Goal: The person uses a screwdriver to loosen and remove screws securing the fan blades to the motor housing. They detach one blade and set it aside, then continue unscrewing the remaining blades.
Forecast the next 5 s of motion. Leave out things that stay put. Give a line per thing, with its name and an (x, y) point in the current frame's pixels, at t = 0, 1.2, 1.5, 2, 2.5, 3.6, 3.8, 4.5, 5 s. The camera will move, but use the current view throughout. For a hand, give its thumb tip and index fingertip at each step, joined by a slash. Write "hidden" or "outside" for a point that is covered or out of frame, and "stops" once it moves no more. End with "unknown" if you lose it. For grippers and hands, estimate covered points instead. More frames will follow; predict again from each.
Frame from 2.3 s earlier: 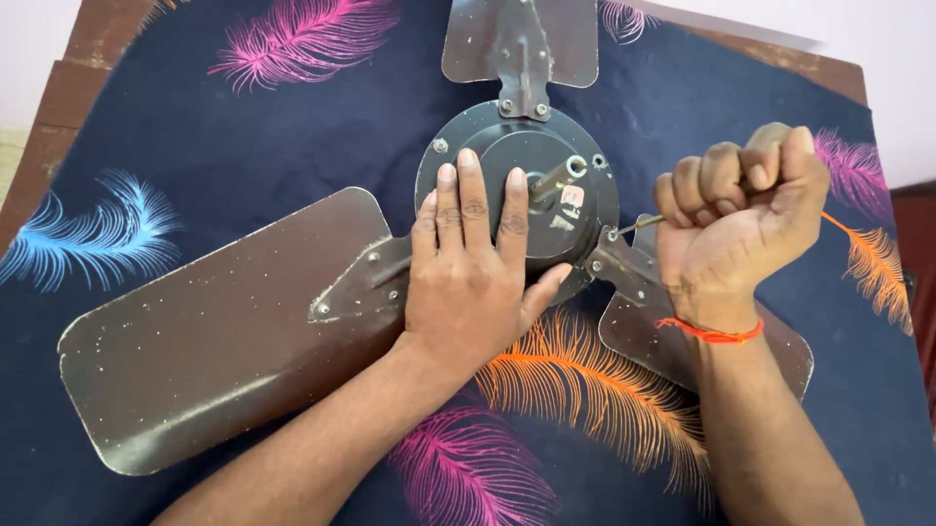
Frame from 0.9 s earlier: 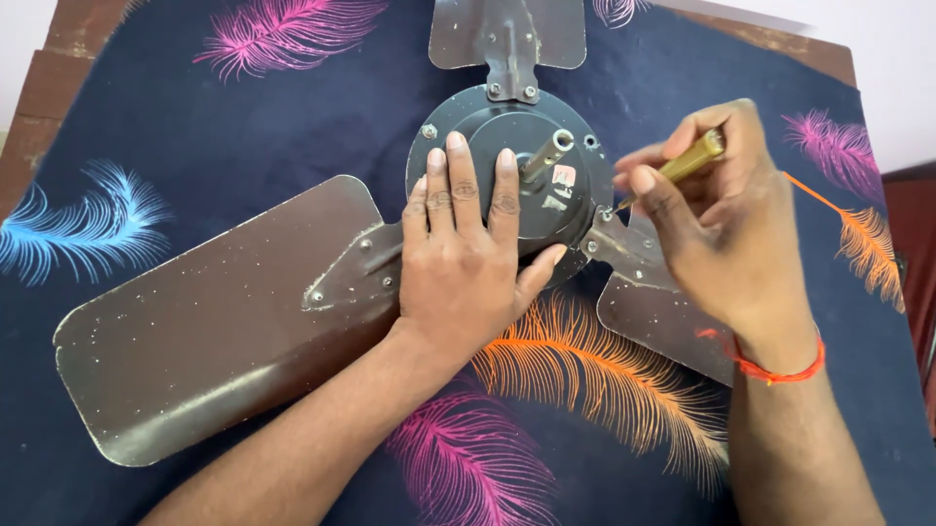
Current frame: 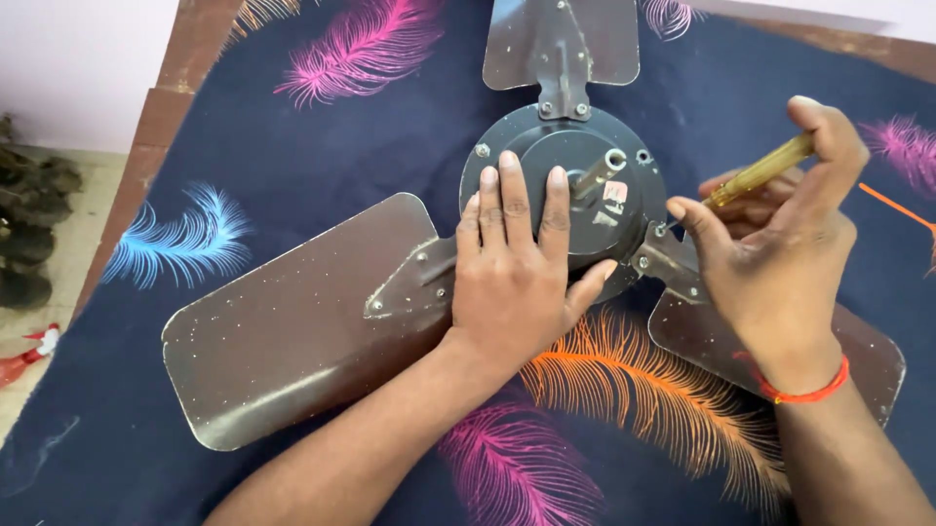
yellow-handled screwdriver: (744, 181) (752, 191) (748, 205) (753, 191) (749, 196) (699, 216) (695, 217) (748, 230) (728, 227)
right hand: (682, 192)/(801, 123) (698, 196)/(806, 138) (764, 179)/(795, 166) (721, 167)/(779, 171) (712, 187)/(772, 171) (716, 227)/(718, 220) (726, 213)/(696, 210) (747, 253)/(729, 235) (724, 237)/(689, 232)

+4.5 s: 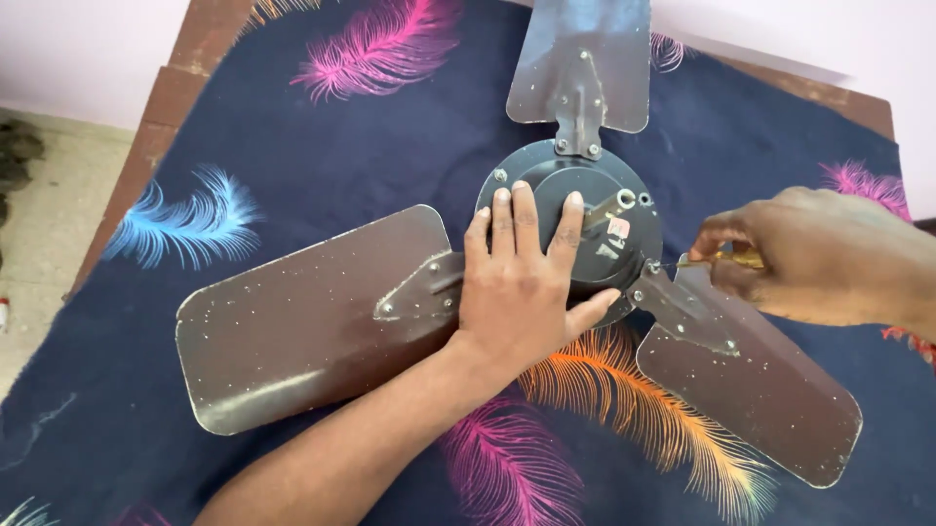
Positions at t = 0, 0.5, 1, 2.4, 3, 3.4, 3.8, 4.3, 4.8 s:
yellow-handled screwdriver: (731, 259) (715, 255) (683, 259) (690, 264) (677, 268) (676, 272) (666, 273) (750, 245) (740, 255)
right hand: (730, 280)/(713, 261) (712, 264)/(680, 255) (733, 285)/(678, 251) (730, 271)/(713, 270) (719, 308)/(683, 267) (746, 311)/(698, 275) (726, 296)/(713, 277) (910, 211)/(813, 232) (859, 261)/(770, 270)

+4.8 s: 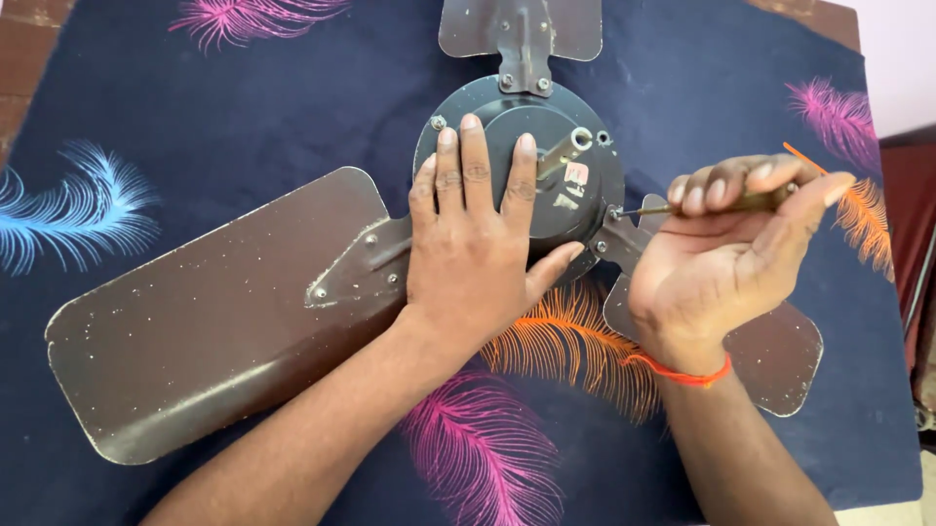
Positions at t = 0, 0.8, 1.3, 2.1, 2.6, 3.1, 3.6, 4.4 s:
yellow-handled screwdriver: (717, 203) (701, 186) (715, 161) (638, 205) (631, 206) (709, 154) (688, 182) (577, 231)
left hand: (574, 248)/(522, 136) (569, 245)/(527, 130) (572, 248)/(524, 133) (575, 241)/(523, 125) (572, 245)/(525, 127) (577, 243)/(521, 121) (579, 245)/(530, 126) (559, 211)/(528, 132)
right hand: (841, 203)/(748, 218) (767, 129)/(750, 205) (810, 124)/(750, 159) (832, 178)/(752, 201) (782, 133)/(748, 206) (706, 163)/(761, 130) (665, 180)/(718, 160) (585, 212)/(572, 134)

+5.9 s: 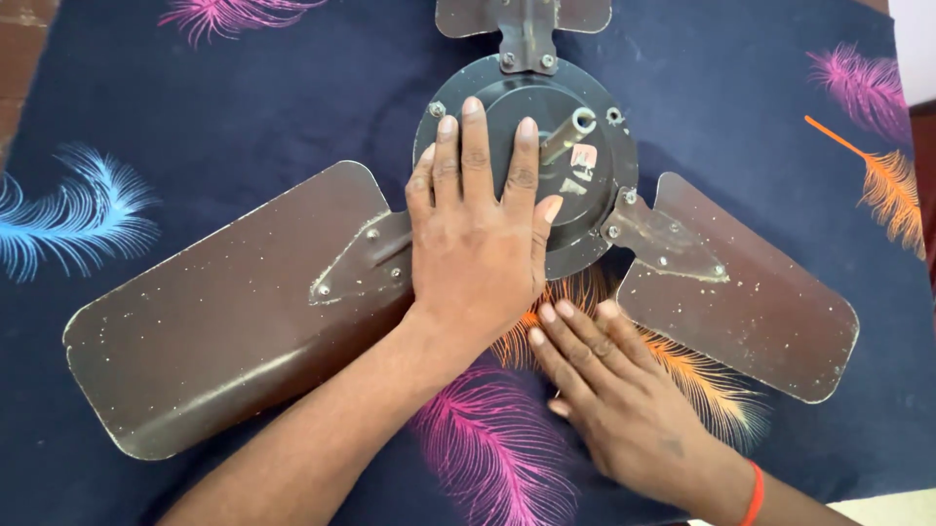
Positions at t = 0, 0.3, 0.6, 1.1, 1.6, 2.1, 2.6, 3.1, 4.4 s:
yellow-handled screwdriver: hidden hidden (580, 403) (665, 178) (743, 196) (755, 138) (739, 155) (718, 153) (717, 132)
left hand: (550, 201)/(526, 120) (551, 200)/(525, 122) (552, 200)/(526, 122) (551, 197)/(524, 121) (552, 198)/(529, 123) (562, 202)/(524, 125) (580, 214)/(521, 125) stops
right hand: (550, 400)/(537, 326) (568, 384)/(545, 352) (550, 368)/(538, 342) (656, 183)/(679, 118) (742, 207)/(750, 170) (751, 137)/(867, 93) (712, 157)/(802, 131) (806, 115)/(776, 120) (665, 137)/(782, 86)

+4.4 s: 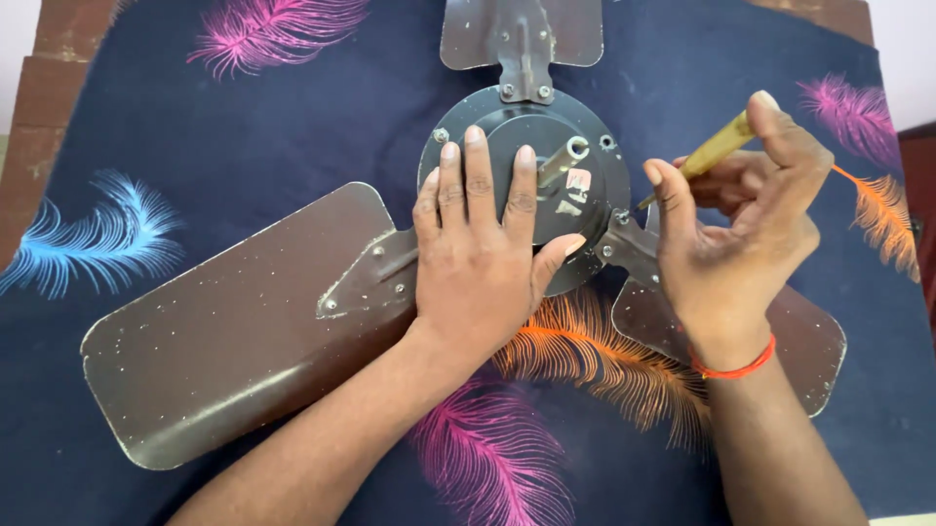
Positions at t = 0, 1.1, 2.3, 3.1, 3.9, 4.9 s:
yellow-handled screwdriver: (702, 156) (724, 178) (707, 170) (723, 183) (724, 183) (718, 170)
right hand: (654, 161)/(760, 114) (696, 176)/(776, 160) (694, 162)/(764, 133) (684, 173)/(784, 141) (692, 173)/(782, 148) (683, 159)/(751, 114)

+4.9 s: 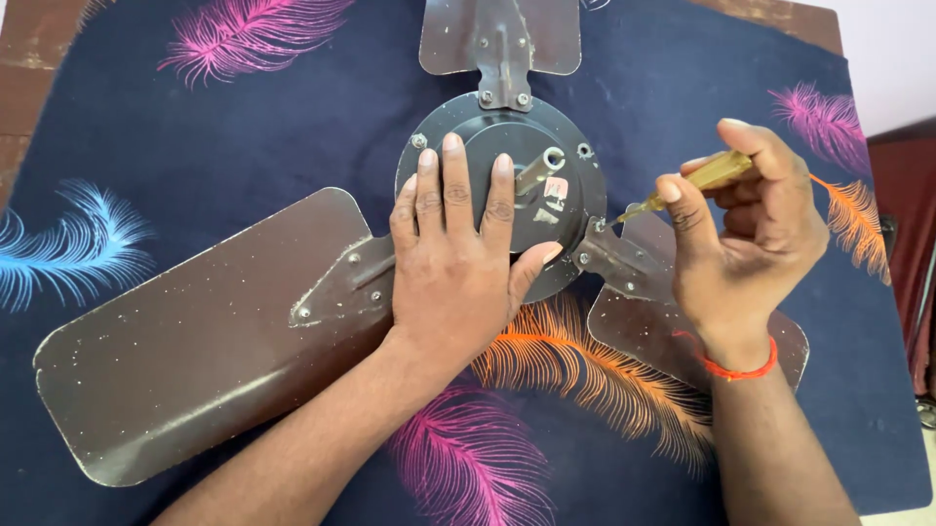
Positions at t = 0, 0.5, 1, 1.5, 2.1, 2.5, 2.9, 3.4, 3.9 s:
yellow-handled screwdriver: (692, 183) (678, 198) (638, 164) (668, 180) (679, 196) (678, 213) (666, 202) (719, 197) (642, 232)
right hand: (658, 171)/(722, 128) (638, 194)/(694, 143) (613, 165)/(617, 129) (652, 158)/(694, 111) (657, 191)/(718, 148) (660, 212)/(722, 178) (653, 209)/(706, 167) (673, 190)/(689, 155) (608, 231)/(615, 207)

